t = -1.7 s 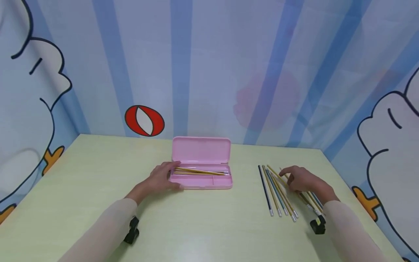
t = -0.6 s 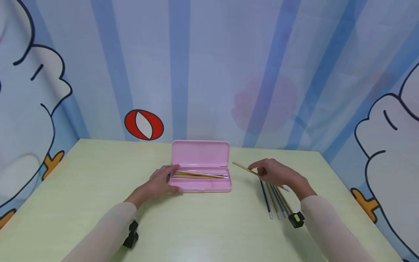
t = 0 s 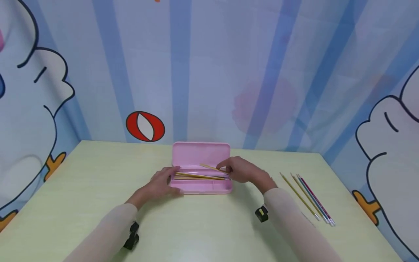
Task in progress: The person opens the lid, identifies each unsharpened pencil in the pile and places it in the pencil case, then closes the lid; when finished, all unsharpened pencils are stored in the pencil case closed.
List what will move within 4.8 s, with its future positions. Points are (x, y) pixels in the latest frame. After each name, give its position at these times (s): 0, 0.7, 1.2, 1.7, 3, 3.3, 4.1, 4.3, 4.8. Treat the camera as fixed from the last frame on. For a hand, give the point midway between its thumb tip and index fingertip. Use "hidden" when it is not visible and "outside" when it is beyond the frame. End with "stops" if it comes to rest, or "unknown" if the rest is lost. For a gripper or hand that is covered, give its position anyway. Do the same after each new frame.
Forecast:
yellow unsharpened pencil: (227, 172) (201, 176) (200, 176) (200, 176) hidden hidden hidden hidden hidden
right hand: (222, 167) (201, 171) (200, 172) (201, 170) (262, 171) (267, 179) (264, 182) stops

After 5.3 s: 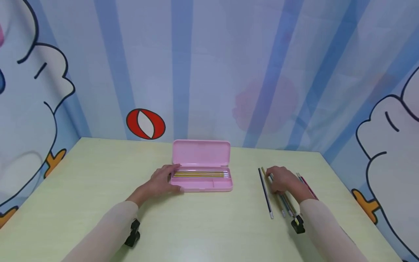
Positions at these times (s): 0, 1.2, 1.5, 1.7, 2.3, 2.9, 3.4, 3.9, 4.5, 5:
yellow unsharpened pencil: (274, 192) (276, 192) (278, 191) (279, 189) (283, 188) (278, 184) (265, 182) (245, 174) (222, 170) (206, 173)
right hand: (265, 178) (264, 179) (265, 178) (265, 179) (270, 179) (264, 172) (252, 173) (235, 168) (216, 166) (205, 168)

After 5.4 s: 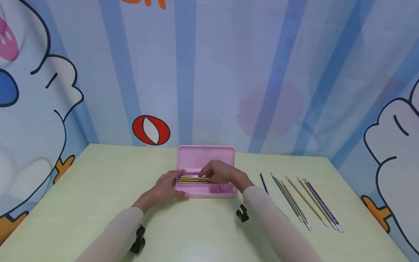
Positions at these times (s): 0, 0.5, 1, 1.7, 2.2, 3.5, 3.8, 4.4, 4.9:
dark navy unsharpened pencil: (269, 196) (269, 196) (269, 196) (269, 196) (269, 196) (275, 196) (277, 196) (278, 194) (278, 192)
right hand: (204, 174) (205, 174) (223, 169) (258, 175) (262, 182) (264, 185) (266, 183) (264, 183) (266, 188)

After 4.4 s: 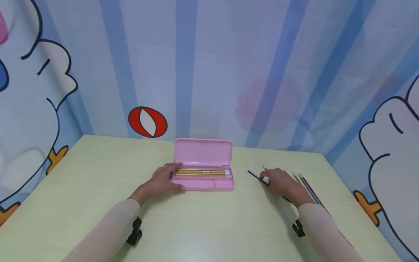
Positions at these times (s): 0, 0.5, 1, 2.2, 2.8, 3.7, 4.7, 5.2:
dark navy unsharpened pencil: (274, 188) (274, 186) (275, 187) (257, 179) (234, 173) (210, 169) (203, 171) (202, 175)
right hand: (260, 178) (262, 183) (261, 182) (242, 171) (221, 167) (202, 167) (195, 168) (196, 168)

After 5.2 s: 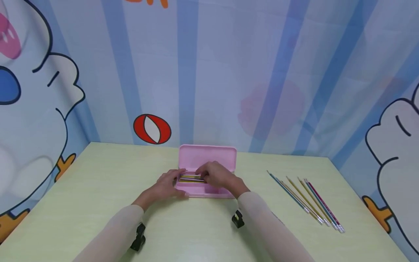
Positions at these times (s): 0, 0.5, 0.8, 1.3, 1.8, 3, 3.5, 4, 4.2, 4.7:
pink pencil case: (208, 172) (208, 172) (208, 172) (208, 172) (208, 172) (208, 176) (208, 182) (208, 185) (209, 185) hidden
left hand: (189, 177) (189, 177) (189, 177) (189, 177) (189, 177) (186, 172) (190, 164) (202, 179) (204, 185) unknown
right hand: (200, 173) (208, 165) (216, 161) (225, 153) (229, 143) (227, 153) (227, 164) (227, 177) (227, 182) unknown

